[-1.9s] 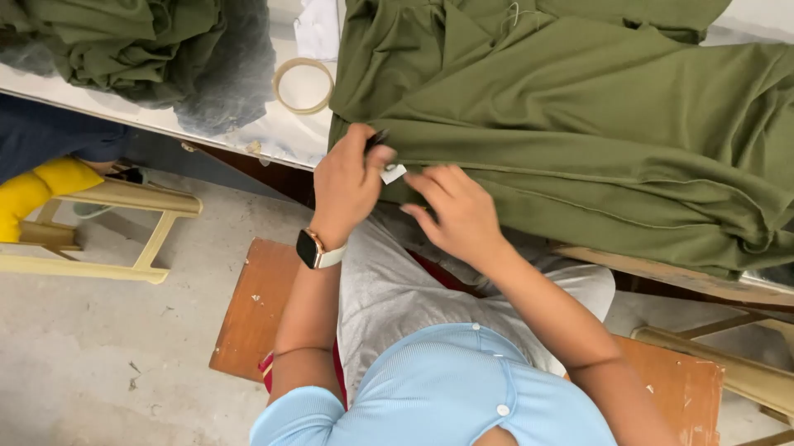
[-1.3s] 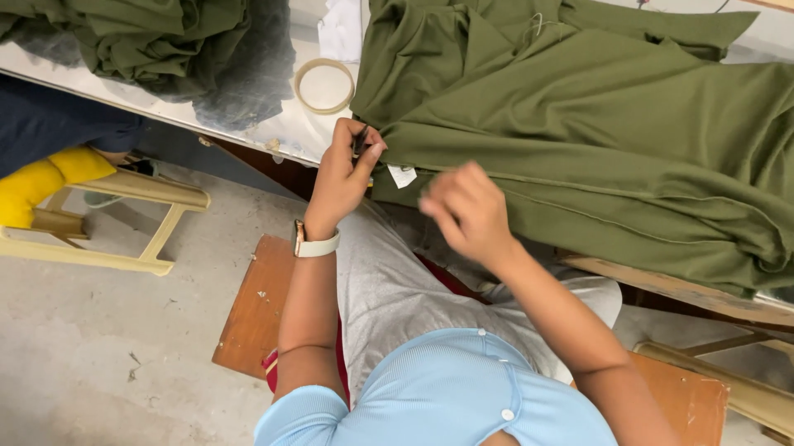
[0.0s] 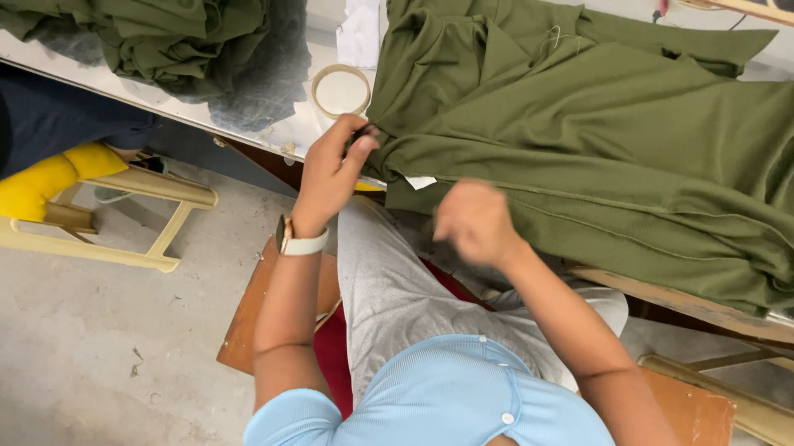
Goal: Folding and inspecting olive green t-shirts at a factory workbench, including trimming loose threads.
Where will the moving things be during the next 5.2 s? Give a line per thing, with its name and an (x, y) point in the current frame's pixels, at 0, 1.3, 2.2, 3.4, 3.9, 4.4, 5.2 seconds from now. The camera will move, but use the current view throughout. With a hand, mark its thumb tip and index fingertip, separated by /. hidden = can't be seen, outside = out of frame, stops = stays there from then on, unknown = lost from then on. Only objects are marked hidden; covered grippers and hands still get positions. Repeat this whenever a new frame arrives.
olive green t-shirt: (589, 155) (604, 157) (629, 159) (628, 213) (678, 186) (750, 147) (669, 149)
black thread snips: (360, 134) hidden (403, 202) (320, 153) (342, 146) (366, 139) (512, 279)
left hand: (370, 136)/(378, 133) (456, 197)/(462, 185) (426, 217)/(421, 188) (370, 139)/(373, 124) unknown
right hand: (443, 217)/(438, 235) (533, 248)/(528, 245) (611, 352)/(589, 345) outside unknown

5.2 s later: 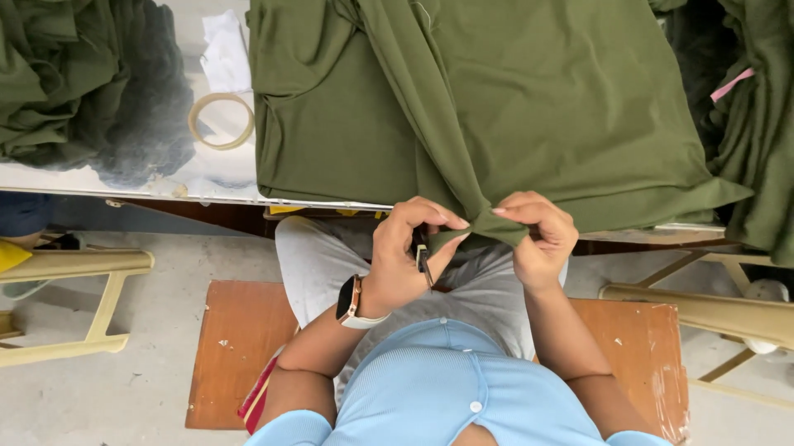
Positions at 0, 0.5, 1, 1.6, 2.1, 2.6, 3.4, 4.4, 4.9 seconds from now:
olive green t-shirt: (521, 99) (527, 104) (507, 104) (507, 90) (497, 167) (489, 227) (484, 151) (492, 133) (492, 126)
black thread snips: (422, 256) (424, 233) (244, 240) hidden hidden hidden (153, 111) stops
left hand: (467, 235)/(446, 222) (465, 224)/(449, 208) (276, 208)/(264, 183) (211, 91)/(176, 77) unknown
right hand: (495, 220)/(499, 218) (494, 214)/(486, 218) (493, 201)/(516, 168) outside unknown

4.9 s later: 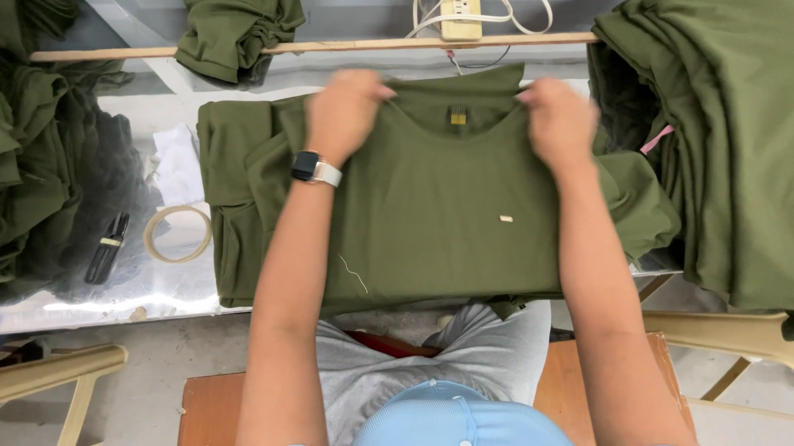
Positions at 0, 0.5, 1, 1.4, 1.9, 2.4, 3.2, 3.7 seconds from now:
olive green t-shirt: (447, 217) (443, 208) (444, 209) (445, 213) (443, 215) (446, 219) (434, 211) (423, 203)
left hand: (383, 85)/(364, 99) (381, 68)/(357, 90) (384, 69)/(358, 86) (391, 75)/(353, 86) (393, 95)/(362, 96) (390, 95)/(364, 99) (323, 96)/(300, 88) (246, 65)/(221, 64)
right hand: (528, 90)/(542, 103) (517, 75)/(541, 97) (519, 73)/(542, 97) (517, 73)/(542, 98) (498, 92)/(524, 104) (532, 96)/(525, 72) (536, 95)/(558, 95) (519, 98)/(544, 100)

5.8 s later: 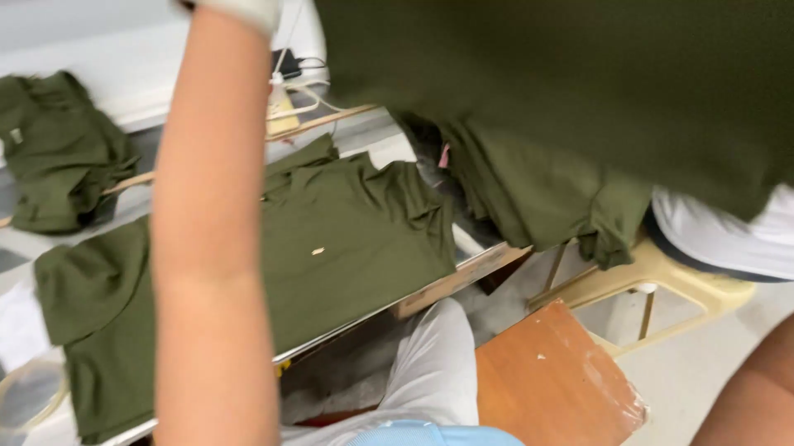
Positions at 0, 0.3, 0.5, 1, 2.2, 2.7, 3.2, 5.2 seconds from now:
olive green t-shirt: hidden (607, 68) (518, 121) stops

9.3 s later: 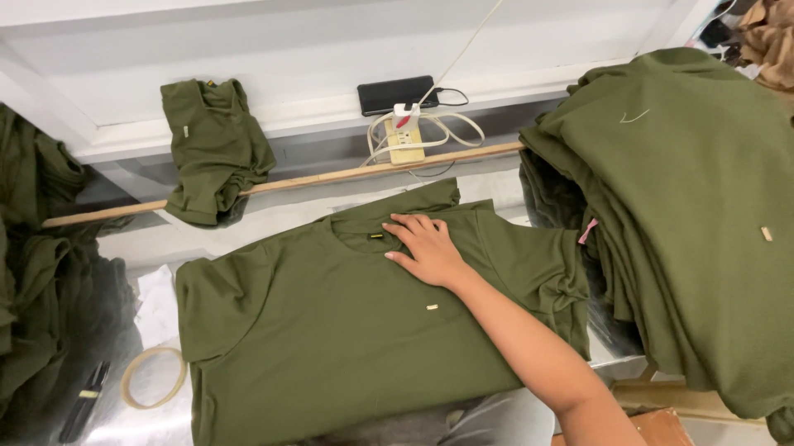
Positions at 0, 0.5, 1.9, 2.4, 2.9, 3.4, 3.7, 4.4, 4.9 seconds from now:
olive green t-shirt: (366, 325) (366, 325) (371, 331) (365, 332) (364, 331) (362, 331) (362, 331) (378, 318) (380, 315)
right hand: (388, 253)/(385, 229) (386, 255)/(385, 230) (344, 256)/(352, 200) (343, 258)/(352, 199) (341, 260)/(348, 200) (337, 267)/(344, 205) (338, 268)/(333, 214) (404, 211)/(399, 206) (415, 212)/(409, 195)

